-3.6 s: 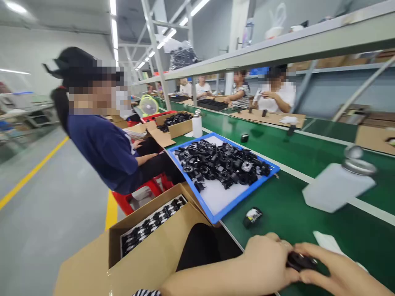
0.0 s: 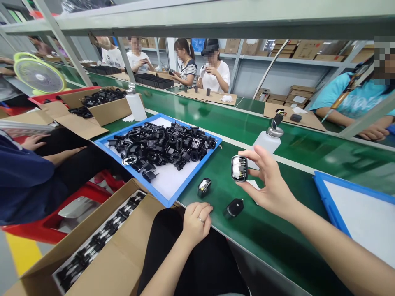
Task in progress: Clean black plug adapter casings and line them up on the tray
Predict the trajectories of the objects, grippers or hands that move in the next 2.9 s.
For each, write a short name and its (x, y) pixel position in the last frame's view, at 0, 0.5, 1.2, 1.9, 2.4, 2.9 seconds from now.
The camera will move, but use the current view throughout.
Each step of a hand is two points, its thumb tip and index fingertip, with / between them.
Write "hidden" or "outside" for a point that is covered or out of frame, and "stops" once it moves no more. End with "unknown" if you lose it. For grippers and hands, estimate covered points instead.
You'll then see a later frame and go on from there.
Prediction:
black adapter casing: (239, 168) (231, 177) (237, 178) (233, 181) stops
black plug cover with pins: hidden (171, 165) (232, 172) (232, 177) stops
left hand: (207, 213)/(214, 209) (173, 171)/(173, 164) (224, 177)/(225, 176) (228, 185)/(225, 175) (231, 185)/(226, 177) (228, 186)/(224, 177)
right hand: (241, 177)/(253, 145) (226, 181)/(227, 168) (235, 176)/(229, 172) (234, 179)/(228, 176) (234, 179)/(228, 177) (232, 181)/(228, 179)

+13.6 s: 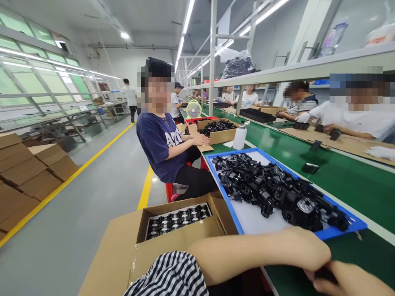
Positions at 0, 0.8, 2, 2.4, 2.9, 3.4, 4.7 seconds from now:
black adapter casing: (324, 275) outside outside hidden hidden hidden hidden
black plug cover with pins: (324, 273) outside hidden hidden hidden hidden hidden
left hand: (314, 277)/(309, 262) outside outside/(379, 291) unknown
right hand: (308, 273)/(309, 276) outside/(365, 288) unknown

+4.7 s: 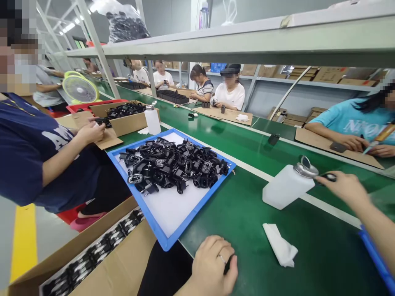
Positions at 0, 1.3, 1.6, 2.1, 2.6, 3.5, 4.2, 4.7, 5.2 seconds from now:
black adapter casing: (329, 177) (241, 241) (239, 239) (237, 238) (237, 238) (236, 239) (237, 238) (240, 240) (238, 245)
white cleaning cloth: (280, 245) (284, 239) (326, 193) (304, 157) (306, 160) (309, 162) (309, 164) (315, 208) (238, 239)
left hand: (231, 256)/(238, 253) (242, 256)/(238, 237) (241, 254)/(238, 236) (241, 253)/(237, 236) (241, 253)/(237, 236) (241, 252)/(237, 235) (240, 251)/(237, 236) (244, 254)/(236, 235) (242, 255)/(236, 238)
right hand: (325, 167)/(336, 180) (280, 237)/(281, 226) (320, 195)/(318, 179) (317, 165)/(304, 154) (320, 168)/(310, 153) (319, 168)/(314, 148) (319, 168)/(312, 149) (322, 206)/(323, 188) (249, 247)/(247, 222)

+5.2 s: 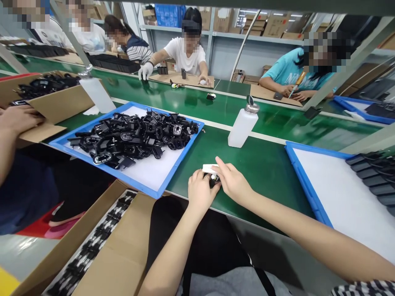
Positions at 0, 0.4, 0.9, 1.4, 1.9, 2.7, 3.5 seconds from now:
black adapter casing: (214, 178) (217, 176) (216, 176) (216, 176) (221, 176) (215, 175) (223, 174)
white cleaning cloth: (210, 169) (214, 179) (246, 168) (246, 168) hidden hidden hidden
black plug cover with pins: hidden hidden hidden (156, 150) (223, 172) (217, 172) (223, 172)
left hand: (217, 182)/(212, 175) (217, 182)/(212, 173) (206, 181)/(202, 168) (157, 152)/(155, 156) (221, 164)/(222, 175) (216, 181)/(212, 169) (213, 175)/(219, 176)
right hand: (219, 172)/(214, 154) (228, 182)/(222, 166) (254, 161)/(252, 155) (257, 159)/(254, 154) (224, 178)/(216, 167) (218, 177)/(213, 169) (220, 178)/(220, 176)

